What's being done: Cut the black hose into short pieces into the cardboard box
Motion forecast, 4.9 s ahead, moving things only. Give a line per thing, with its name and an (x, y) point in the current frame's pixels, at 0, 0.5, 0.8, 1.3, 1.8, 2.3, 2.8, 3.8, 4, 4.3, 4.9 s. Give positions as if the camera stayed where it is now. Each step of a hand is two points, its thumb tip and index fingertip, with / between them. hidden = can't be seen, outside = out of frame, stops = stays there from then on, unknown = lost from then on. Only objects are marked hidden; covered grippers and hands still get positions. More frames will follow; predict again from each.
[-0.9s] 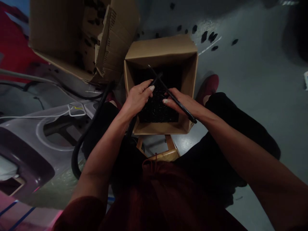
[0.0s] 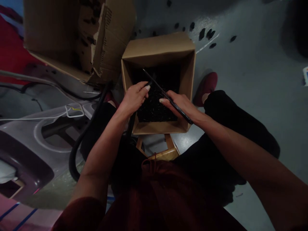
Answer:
large black scissors: (166, 96) (169, 94) (168, 92) (166, 94) (167, 94) (167, 95) (167, 97) (175, 86) (175, 84) (183, 77) (181, 76)
long black hose: (131, 124) (138, 120) (137, 120) (134, 120) (135, 121) (138, 122) (139, 121) (146, 130) (149, 133) (150, 135) (131, 129)
left hand: (153, 85)/(153, 92) (150, 94)/(155, 86) (151, 88)/(152, 80) (146, 82)/(147, 78) (149, 87)/(151, 84) (153, 89)/(152, 87) (151, 90)/(152, 89) (164, 99)/(163, 97) (169, 102)/(166, 98) (174, 97)/(171, 96) (157, 82)/(159, 79)
right hand: (160, 100)/(164, 103) (161, 97)/(165, 100) (161, 95)/(163, 97) (159, 99)/(160, 99) (159, 101)/(161, 99) (159, 100)/(162, 101) (159, 101)/(165, 106) (162, 91)/(166, 91) (164, 94)/(168, 90) (170, 88)/(174, 81) (169, 87)/(174, 81)

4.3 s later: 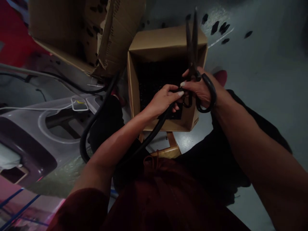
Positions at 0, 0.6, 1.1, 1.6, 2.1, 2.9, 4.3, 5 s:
large black scissors: (194, 73) (192, 70) (179, 85) (179, 86) (179, 85) (177, 93) stops
long black hose: (155, 131) (135, 123) (136, 116) (136, 116) (136, 117) (144, 120) (142, 117) (141, 117)
left hand: (183, 93)/(180, 91) (167, 76)/(168, 73) (164, 66)/(163, 69) (162, 69)/(164, 72) (163, 73)/(165, 79) (162, 81)/(158, 87) (161, 87)/(159, 86) (168, 87)/(165, 89)
right hand: (179, 83)/(183, 77) (178, 82)/(183, 76) (168, 97)/(173, 90) (170, 99)/(173, 93) (171, 98)/(171, 90) (171, 98)/(173, 100) (169, 99)/(170, 99) (169, 102)/(170, 95)

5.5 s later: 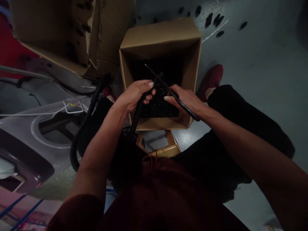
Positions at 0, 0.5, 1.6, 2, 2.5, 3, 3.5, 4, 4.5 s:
large black scissors: (171, 92) (170, 96) (176, 88) (179, 78) (190, 66) (184, 69) (172, 88) (172, 91) (171, 93)
long black hose: (136, 117) (138, 119) (141, 120) (146, 126) (150, 125) (143, 121) (136, 122) (134, 121) (137, 121)
left hand: (160, 83)/(155, 88) (155, 88)/(153, 91) (156, 97)/(163, 91) (163, 100)/(167, 87) (171, 99)/(172, 99) (160, 84)/(160, 84) (153, 75)/(156, 74) (158, 81)/(160, 86) (157, 82)/(156, 91)
right hand: (165, 99)/(167, 96) (166, 101)/(169, 100) (168, 93)/(172, 93) (167, 87)/(169, 83) (175, 83)/(177, 72) (171, 82)/(175, 75) (164, 99)/(167, 91) (164, 99)/(165, 93) (165, 98)/(168, 98)

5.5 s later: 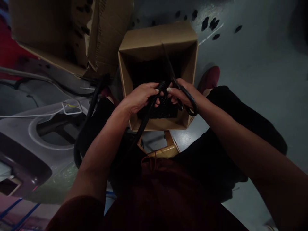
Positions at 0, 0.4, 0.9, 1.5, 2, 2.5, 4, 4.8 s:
large black scissors: (176, 83) (181, 77) (189, 72) (190, 66) (173, 83) (169, 87) (172, 95) (174, 83)
long black hose: (143, 124) (149, 127) (146, 126) (147, 128) (130, 119) (132, 119) (139, 122) (142, 121)
left hand: (160, 93)/(166, 90) (169, 102)/(173, 90) (169, 102)/(174, 98) (169, 88)/(172, 81) (148, 67)/(150, 63) (153, 72)/(155, 71) (154, 86)/(157, 87) (159, 95)/(166, 87)
right hand: (164, 89)/(169, 89) (167, 86)/(172, 82) (174, 82)/(178, 75) (176, 74)/(180, 71) (163, 93)/(166, 87) (160, 99)/(163, 90) (167, 98)/(169, 99) (165, 88)/(168, 91)

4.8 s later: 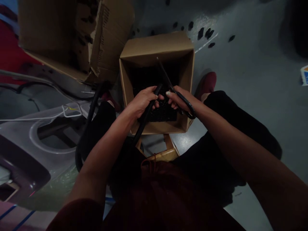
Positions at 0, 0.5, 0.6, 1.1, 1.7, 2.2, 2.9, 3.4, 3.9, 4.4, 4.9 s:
large black scissors: (172, 89) (179, 81) (183, 78) (190, 71) (173, 86) (169, 91) (169, 90) (170, 91) (170, 95) (172, 95) (172, 89)
long black hose: (142, 125) (148, 129) (148, 128) (153, 130) (134, 124) (133, 123) (134, 122) (134, 121) (135, 121) (138, 121) (138, 121)
left hand: (158, 100)/(165, 92) (166, 104)/(173, 93) (169, 104)/(175, 96) (174, 101)/(177, 99) (153, 76)/(154, 74) (151, 74)/(153, 76) (155, 76)/(157, 77) (154, 78)/(156, 78) (153, 80)/(155, 79) (157, 85)/(158, 82) (155, 87)/(157, 85)
right hand: (163, 93)/(167, 95) (167, 91)/(170, 85) (170, 90)/(173, 82) (176, 83)/(179, 76) (163, 95)/(167, 90) (160, 103)/(164, 94) (162, 100)/(162, 96) (162, 96)/(166, 99) (162, 99)/(166, 103) (162, 97)/(168, 103) (165, 90)/(166, 98)

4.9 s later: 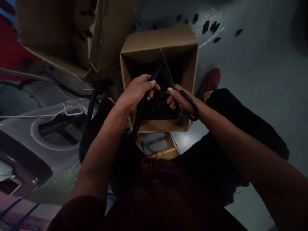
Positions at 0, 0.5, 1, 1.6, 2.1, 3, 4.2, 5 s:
large black scissors: (174, 87) (174, 84) (170, 89) (170, 91) (170, 91) (172, 95) (192, 71) (182, 79)
long black hose: (138, 119) (135, 118) (134, 118) (132, 119) (132, 120) (134, 120) (147, 126) (133, 121)
left hand: (156, 83)/(158, 82) (155, 77)/(157, 77) (152, 77)/(154, 79) (153, 79)/(154, 81) (156, 83)/(158, 85) (158, 84)/(156, 87) (175, 95)/(173, 103) (155, 75)/(157, 74)
right hand: (166, 87)/(167, 95) (167, 86)/(166, 92) (161, 96)/(164, 95) (161, 103)/(164, 95) (162, 102)/(162, 95) (163, 99)/(168, 103) (177, 84)/(182, 77) (169, 89)/(174, 82)

